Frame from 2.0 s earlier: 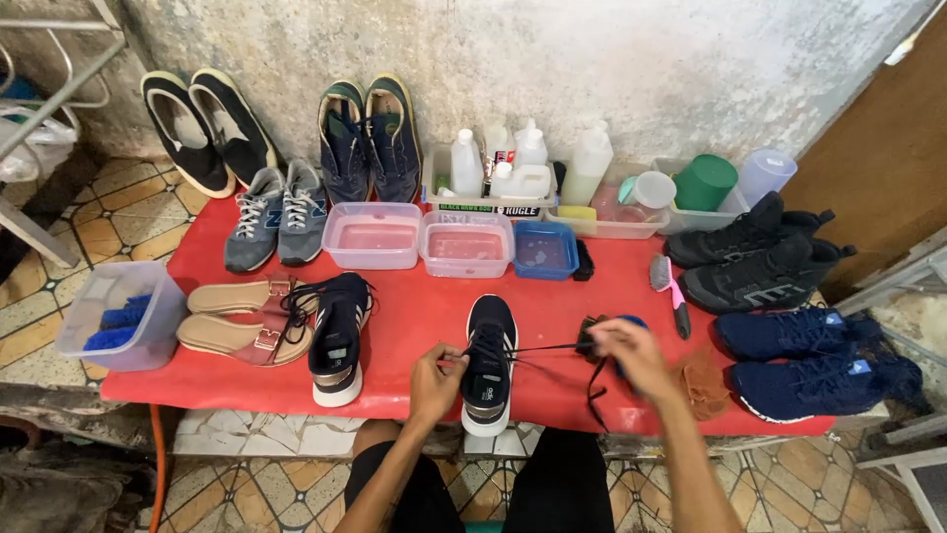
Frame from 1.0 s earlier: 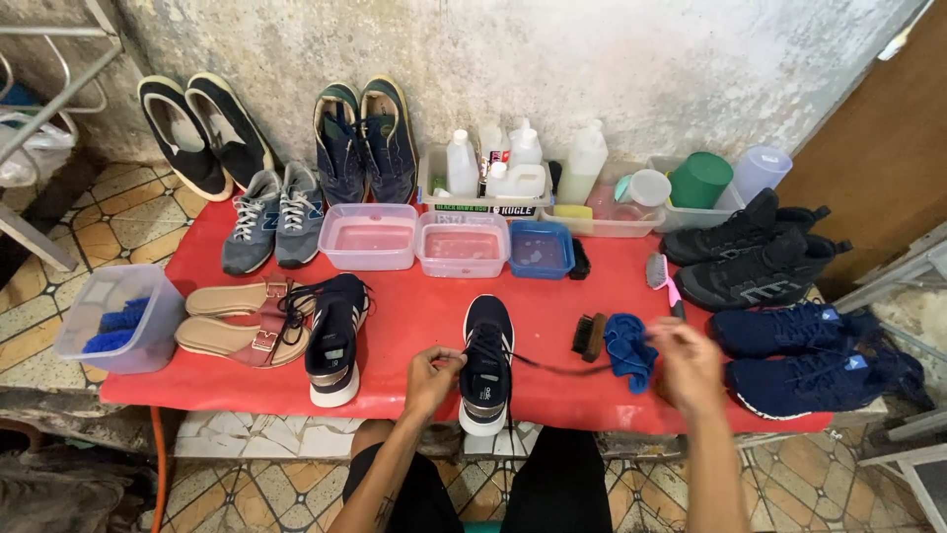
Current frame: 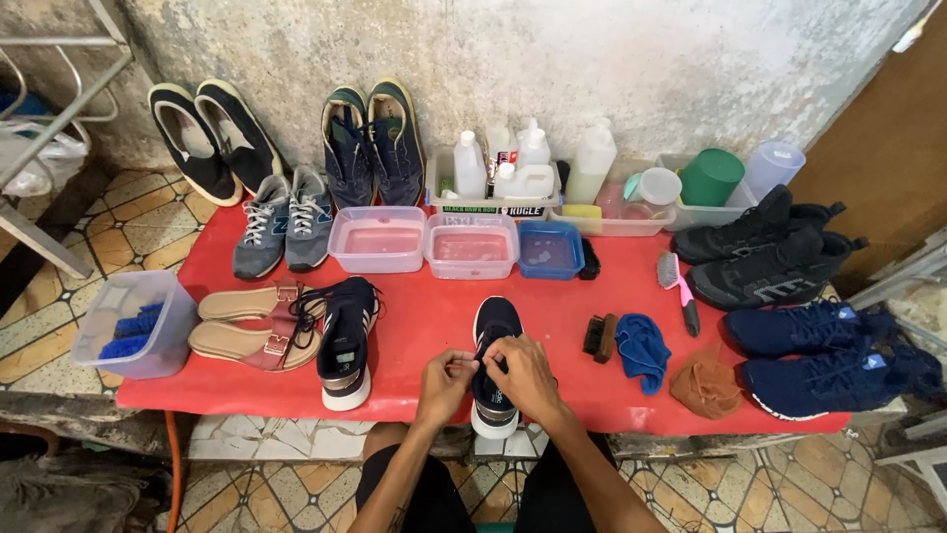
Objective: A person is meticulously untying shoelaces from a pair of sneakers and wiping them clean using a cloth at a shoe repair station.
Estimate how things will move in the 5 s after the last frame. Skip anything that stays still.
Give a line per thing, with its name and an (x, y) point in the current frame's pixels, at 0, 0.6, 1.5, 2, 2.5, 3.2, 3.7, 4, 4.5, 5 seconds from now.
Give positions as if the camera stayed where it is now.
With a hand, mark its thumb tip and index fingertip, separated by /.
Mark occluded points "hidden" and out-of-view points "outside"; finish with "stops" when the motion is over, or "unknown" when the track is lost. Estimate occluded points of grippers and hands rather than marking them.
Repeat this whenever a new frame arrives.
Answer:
black shoelace: (484, 357) (449, 344) (459, 357) (495, 350) (496, 352) (504, 312) (506, 308) (504, 310) (495, 342) (495, 348)
left hand: (476, 364)/(474, 359) (411, 331)/(414, 332) (367, 317)/(376, 315) (320, 304)/(336, 288) (350, 281)/(344, 260) (514, 291)/(518, 267) (498, 293)/(519, 275) (511, 306)/(515, 293) (347, 317)/(348, 318) (444, 351)/(446, 332)
right hand: (486, 359)/(489, 362) (510, 383)/(534, 358) (524, 365)/(534, 379) (659, 326)/(658, 340) (681, 275)/(671, 272) (503, 303)/(500, 294) (531, 296)/(515, 300) (524, 291)/(513, 288) (614, 316)/(613, 317) (545, 348)/(544, 334)

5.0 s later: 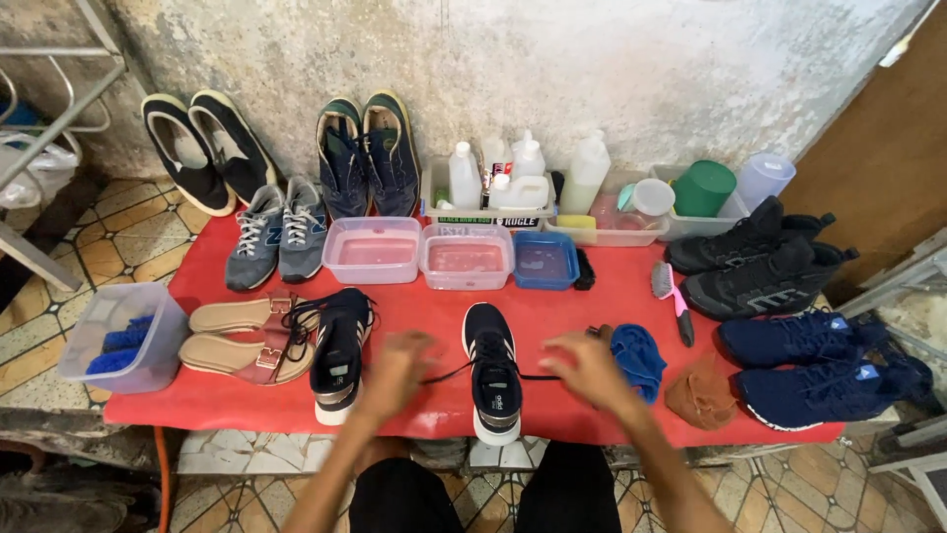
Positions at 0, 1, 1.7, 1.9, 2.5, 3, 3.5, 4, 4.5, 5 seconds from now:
black shoelace: (491, 361) (490, 361) (493, 341) (492, 338) (487, 331) (481, 330) (488, 341) (490, 357) (495, 365) (519, 357)
left hand: (440, 364)/(442, 345) (477, 343)/(486, 328) (475, 320)/(484, 320) (476, 321)/(484, 320) (506, 333)/(509, 318) (483, 342)/(491, 320) (487, 342)/(487, 336) (443, 362)/(446, 360) (478, 377)/(467, 367) (480, 368)/(467, 374)
right hand: (541, 361)/(540, 347) (512, 338)/(506, 322) (505, 323)/(508, 321) (506, 327)/(505, 325) (494, 338)/(489, 324) (498, 345)/(494, 340) (503, 345)/(493, 343) (532, 360)/(532, 358) (512, 375)/(524, 370) (493, 417)/(526, 370)

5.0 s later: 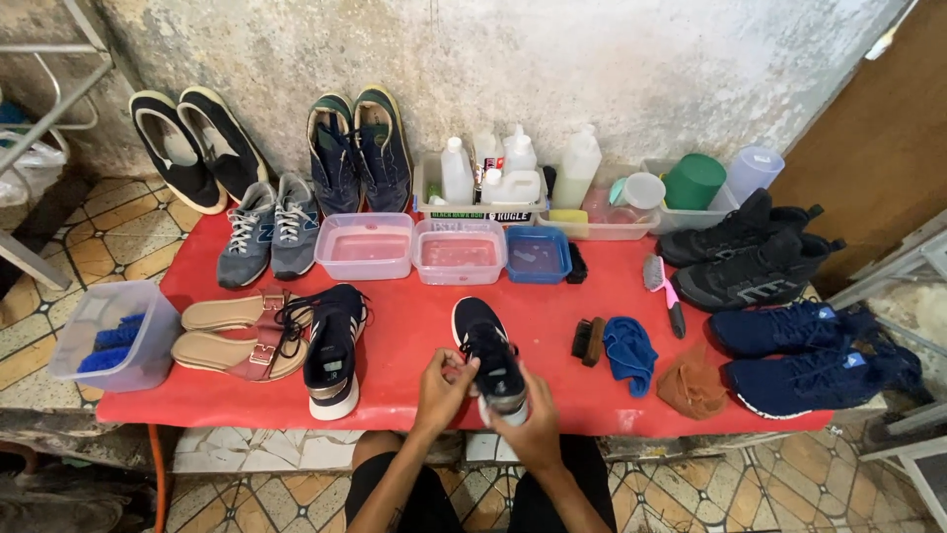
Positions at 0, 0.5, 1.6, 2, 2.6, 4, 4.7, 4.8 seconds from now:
navy sneaker with white stripes: (490, 360) (515, 316) (491, 330) (605, 302) (635, 284) (625, 287) stops
blue cloth: (629, 352) (629, 352) (629, 352) (629, 352) (629, 352) (609, 338) (681, 363) (679, 364)
left hand: (475, 361)/(461, 368) (432, 319)/(424, 291) (425, 293)/(429, 256) (478, 316)/(488, 292) (454, 398)/(460, 371) (456, 432)/(460, 399) (407, 427)/(410, 404) (389, 414)/(393, 397)
right hand: (487, 409)/(520, 363) (581, 326)/(581, 293) (526, 415)/(559, 367) (616, 350)/(642, 327) (653, 316)/(670, 298) (613, 357)/(612, 354) (679, 387)/(685, 375) (672, 390)/(678, 383)

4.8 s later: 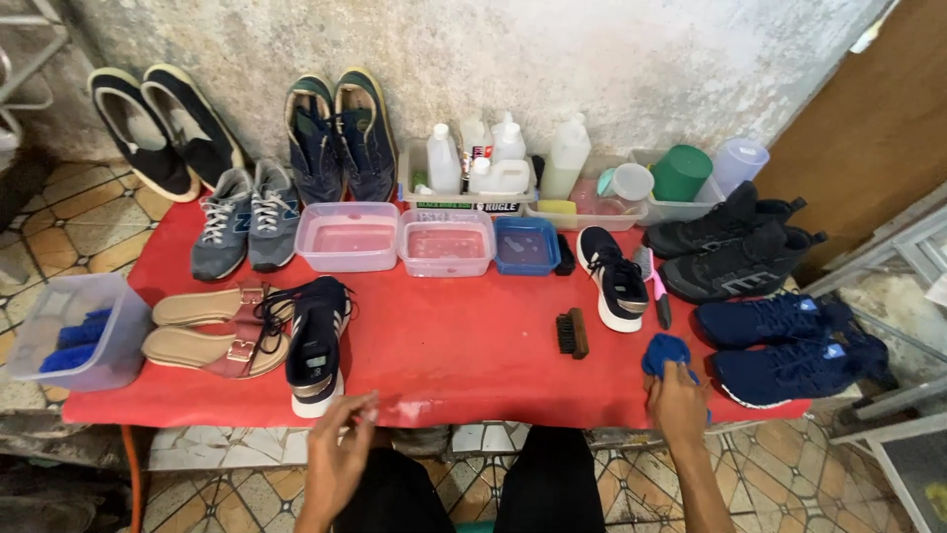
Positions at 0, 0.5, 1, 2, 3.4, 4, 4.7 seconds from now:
navy sneaker with white stripes: (318, 346) (323, 337) (350, 344) stops
black shoelace: (278, 309) (278, 309) (278, 309) (345, 269) (469, 298) (488, 281) (515, 262)
blue cloth: (666, 355) (676, 378) stops
left hand: (375, 413)/(379, 395) (350, 378)/(331, 373) (372, 343)/(369, 337) (346, 271)/(353, 263) (488, 260)/(493, 245) (493, 240)/(497, 213) (505, 251)/(509, 236)
right hand: (659, 380)/(664, 374) (605, 389)/(618, 375) (464, 390)/(471, 361) (386, 350)/(401, 329) (481, 271)/(484, 252) (505, 249)/(506, 240) (528, 250)/(522, 245)

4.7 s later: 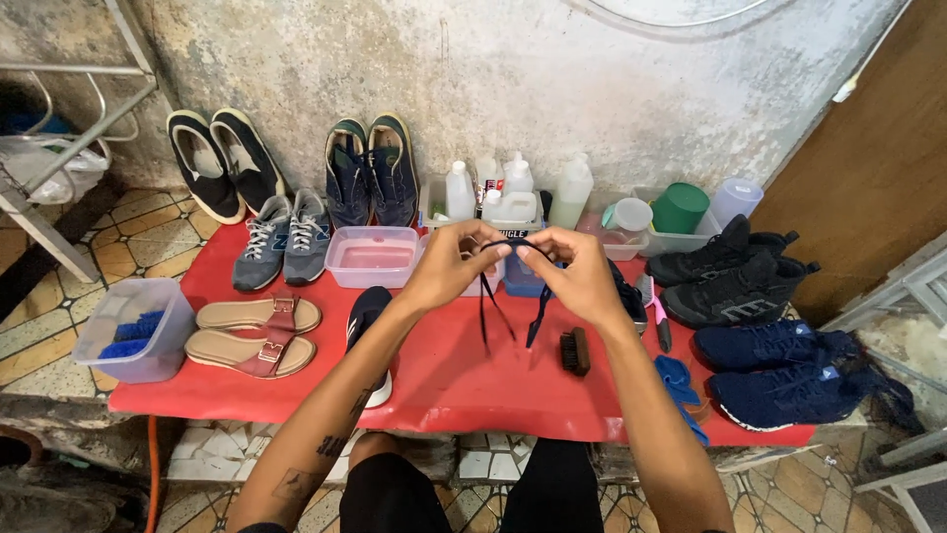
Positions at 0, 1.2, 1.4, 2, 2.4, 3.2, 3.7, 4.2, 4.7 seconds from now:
black shoelace: (513, 259) (483, 316) (501, 300) (511, 294) (507, 319) (518, 319) (518, 324) (518, 352) (505, 387)
left hand: (505, 253)/(510, 241) (495, 270)/(515, 246) (512, 308)/(515, 317) (496, 274)/(502, 292) (513, 291)/(524, 308) (521, 315)/(522, 302) (518, 316)/(523, 299) (505, 329)/(511, 318) (490, 397)/(488, 391)
right hand: (525, 251)/(520, 247) (490, 271)/(488, 262) (546, 251)/(545, 244) (565, 322)/(563, 317) (553, 303)/(552, 287) (523, 311)/(517, 307) (525, 310)/(529, 302) (509, 339)/(510, 328) (512, 390)/(509, 379)

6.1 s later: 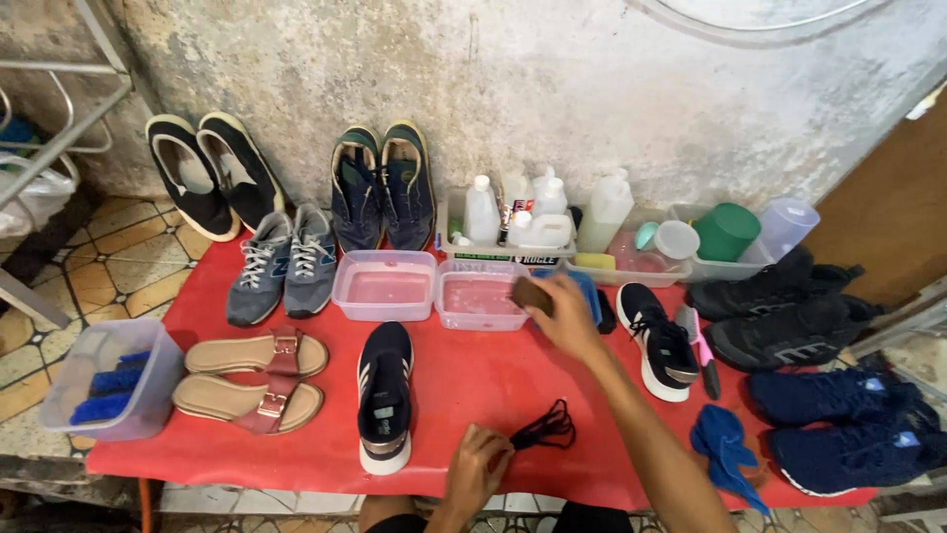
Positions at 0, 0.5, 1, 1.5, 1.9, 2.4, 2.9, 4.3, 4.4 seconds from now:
black shoelace: (543, 429) (541, 426) (539, 429) (537, 434) (521, 440) (523, 436) (529, 431) stops
wooden shoe brush: (533, 296) (482, 290) (483, 276) (545, 394) (549, 447) (554, 451) (565, 431) (573, 412) (567, 415)
right hand: (532, 307)/(528, 278) (494, 304)/(479, 278) (492, 287)/(477, 268) (538, 392)/(528, 366) (555, 435)/(530, 419) (562, 439)/(536, 425) (586, 429)/(548, 408) (547, 421)/(551, 389) (541, 426)/(549, 387)

